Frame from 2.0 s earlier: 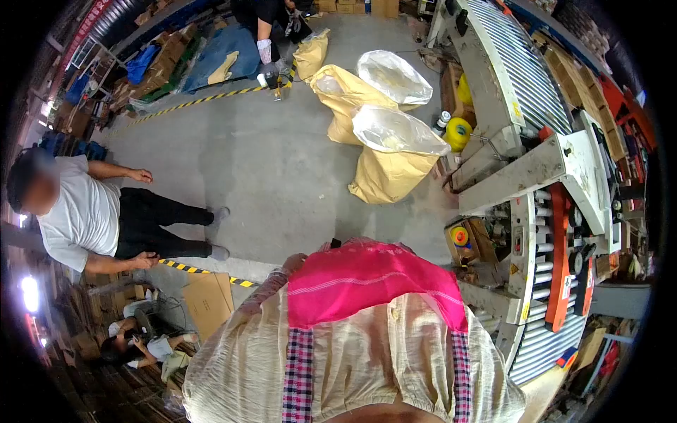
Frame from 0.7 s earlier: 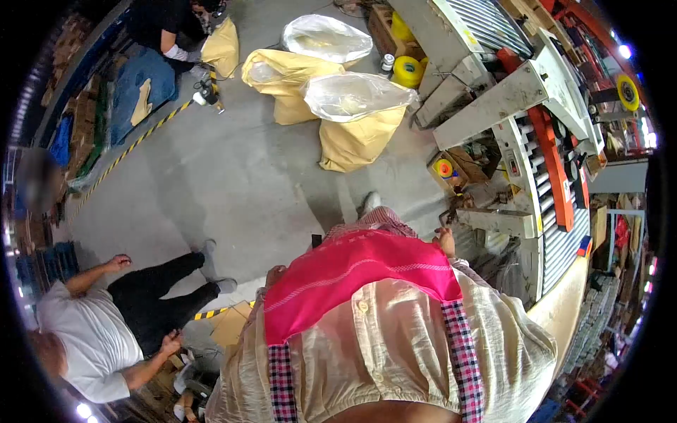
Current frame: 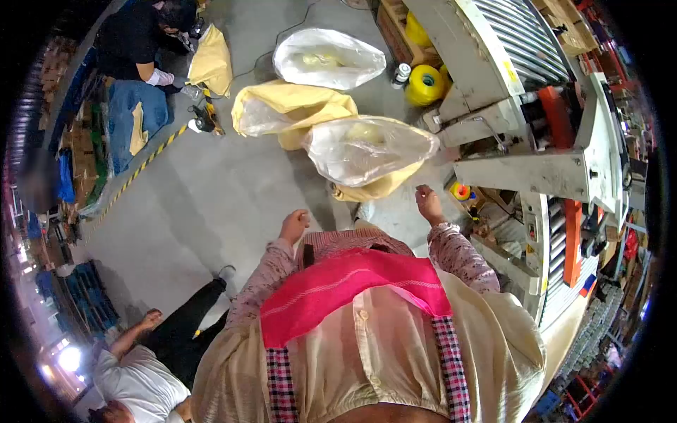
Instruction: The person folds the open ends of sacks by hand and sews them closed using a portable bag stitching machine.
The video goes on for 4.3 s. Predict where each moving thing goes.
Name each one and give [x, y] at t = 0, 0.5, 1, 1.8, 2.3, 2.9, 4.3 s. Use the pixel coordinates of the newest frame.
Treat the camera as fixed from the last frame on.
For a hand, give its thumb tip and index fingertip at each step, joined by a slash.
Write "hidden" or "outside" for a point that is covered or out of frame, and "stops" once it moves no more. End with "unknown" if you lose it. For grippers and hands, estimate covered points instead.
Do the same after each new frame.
tan paper sack with white lining: [329, 59] [329, 59] [329, 59] [321, 51] [308, 37] [319, 52] [281, 8]
left hand: [306, 216]/[306, 212] [232, 148]/[236, 147] [210, 110]/[215, 111] [294, 60]/[291, 58] [268, 47]/[274, 49] [266, 58]/[268, 54] outside
right hand: [418, 191]/[418, 189] [385, 180]/[390, 176] [315, 163]/[322, 159] [288, 170]/[295, 173] [279, 57]/[286, 57] [356, 58]/[378, 44] [327, 14]/[331, 17]

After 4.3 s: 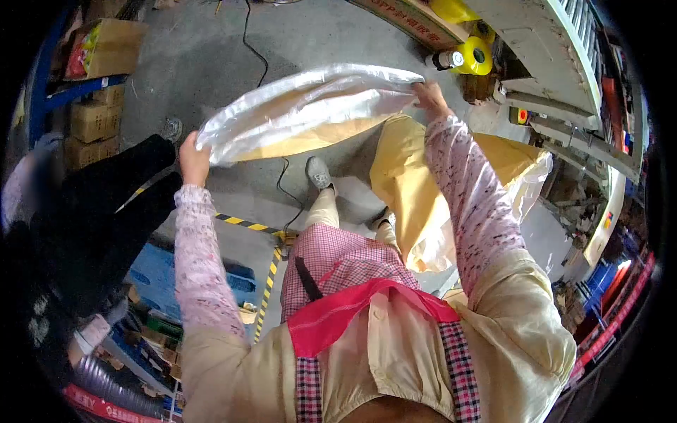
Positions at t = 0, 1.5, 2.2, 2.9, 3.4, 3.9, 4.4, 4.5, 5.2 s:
tan paper sack with white lining: [307, 114] [338, 137] [326, 147] [330, 152] [330, 147] [327, 156] [346, 161] stops
left hand: [207, 145]/[202, 135] [244, 235]/[245, 237] [239, 224]/[249, 225] [239, 220]/[248, 215] [238, 205]/[239, 198] [257, 254]/[243, 236] [271, 269]/[278, 262] [264, 264]/[268, 254] [266, 221]/[259, 213]
right hand: [408, 86]/[410, 84] [431, 74]/[438, 72] [365, 158]/[358, 144] [313, 148]/[310, 142] [370, 170]/[364, 164] [374, 173]/[357, 161] [461, 121]/[450, 119] [458, 123]/[449, 121] [437, 102]/[439, 96]

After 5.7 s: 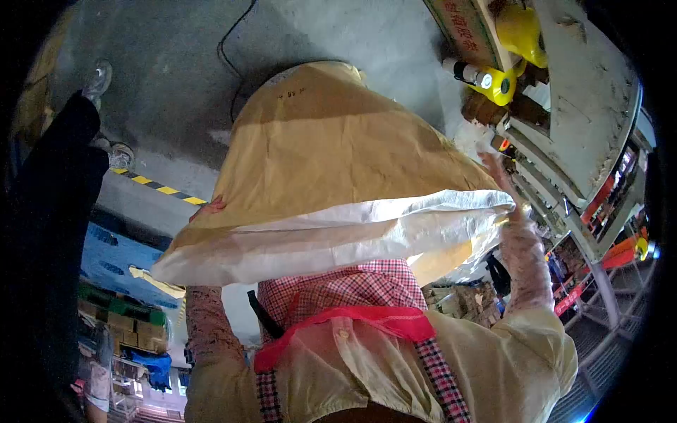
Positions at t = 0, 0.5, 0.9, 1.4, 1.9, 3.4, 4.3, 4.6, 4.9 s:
tan paper sack with white lining: [333, 174] [317, 141] [299, 121] [310, 142] [181, 160] [165, 145] [164, 144] [179, 151] [180, 149]
left hand: [218, 204]/[211, 191] [206, 227]/[199, 216] [215, 218]/[210, 207] [238, 214]/[246, 215] [143, 301]/[143, 294] [124, 216]/[112, 211] [148, 174]/[148, 161] [145, 207]/[143, 193] [147, 246]/[135, 244]
right hand: [492, 154]/[491, 144] [420, 142]/[420, 116] [403, 143]/[396, 118] [413, 145]/[412, 137] [327, 135]/[317, 121] [191, 72]/[209, 63] [200, 67]/[189, 75] [215, 62]/[199, 68] [228, 195]/[219, 188]

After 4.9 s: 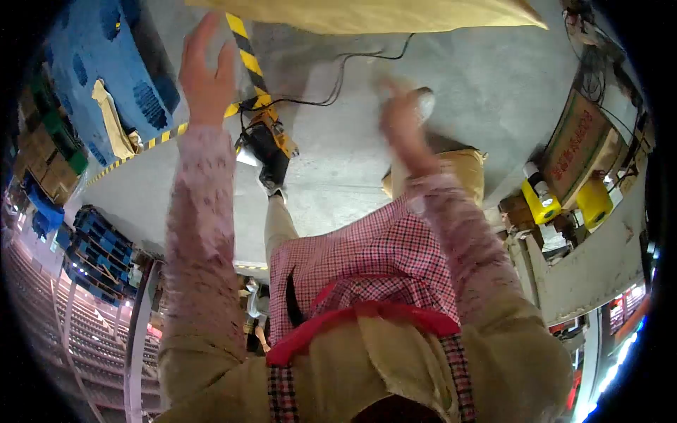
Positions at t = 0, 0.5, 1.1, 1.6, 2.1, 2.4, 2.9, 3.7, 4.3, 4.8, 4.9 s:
tan paper sack with white lining: [381, 13] [381, 13] [381, 13] outside outside outside outside outside outside outside outside
orange and black portable bag stitching machine: [269, 146] [267, 135] [493, 274] [597, 227] [562, 120] [592, 72] [591, 51] [560, 23] outside outside outside
left hand: [222, 38]/[211, 15] [232, 249]/[231, 242] [195, 228]/[196, 216] [509, 67]/[529, 36] [530, 34]/[520, 25] [530, 26]/[522, 20] [532, 33]/[536, 31] outside outside [194, 15]/outside [200, 14]/[210, 3]
right hand: [390, 103]/[387, 85] [258, 158]/[260, 158] [477, 319]/[481, 315] [601, 241]/[602, 235] [573, 131]/[569, 132] [607, 78]/[603, 80] [598, 56]/[599, 63] [563, 24]/[562, 25] outside outside outside

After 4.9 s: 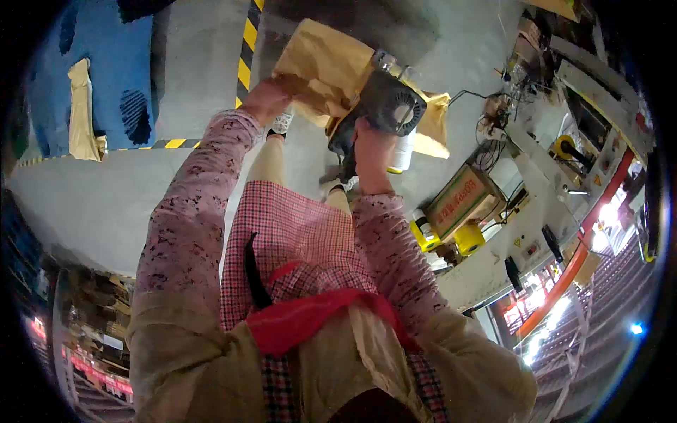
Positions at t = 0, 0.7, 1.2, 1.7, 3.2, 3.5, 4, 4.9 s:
tan paper sack with white lining: [330, 74] [341, 114] [341, 114] [341, 114] [366, 87] outside stops
orange and black portable bag stitching machine: [381, 111] [304, 73] [278, 73] [287, 84] [483, 256] [450, 273] [396, 290] [387, 281]
left hand: [291, 94]/[295, 85] [213, 116]/[211, 101] [232, 178]/[235, 168] [225, 137]/[229, 131] [357, 136]/[357, 133] [413, 222]/[420, 216] [385, 260]/[387, 260] [383, 158]/[394, 142]
right hand: [359, 121]/[365, 120] [287, 87]/[292, 86] [275, 101]/[280, 96] [294, 96]/[295, 97] [473, 297]/[474, 287] [447, 305]/[439, 297] [397, 313]/[390, 305] [382, 292]/[374, 289]

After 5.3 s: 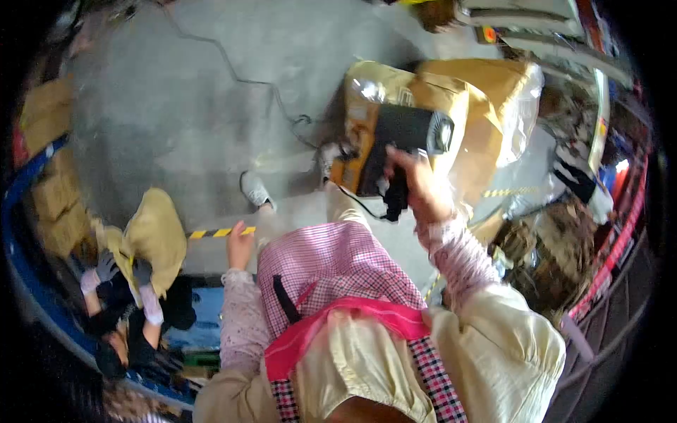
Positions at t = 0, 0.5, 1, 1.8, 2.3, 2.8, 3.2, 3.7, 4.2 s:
tan paper sack with clear liner: [434, 111] [434, 111] [434, 111] [448, 144] [459, 143] [455, 153] [427, 248] [263, 207] [280, 190]
orange and black portable bag stitching machine: [389, 143] outside [304, 37] [313, 43] [313, 43] [313, 43] [313, 43] [313, 43] hidden
left hand: [247, 232]/[240, 223] [242, 221]/[238, 213] [274, 233]/[270, 231] [451, 243]/[438, 241] [448, 219]/[446, 213] [432, 213]/[425, 213] [303, 329]/[299, 314] [150, 263]/[139, 256] [231, 273]/[181, 268]
right hand: [390, 152]/[394, 164] outside [308, 53]/[309, 45] [517, 113]/[517, 104] [538, 105]/[542, 90] [537, 151]/[531, 149] [584, 212]/[577, 205] [435, 137]/[425, 132] outside

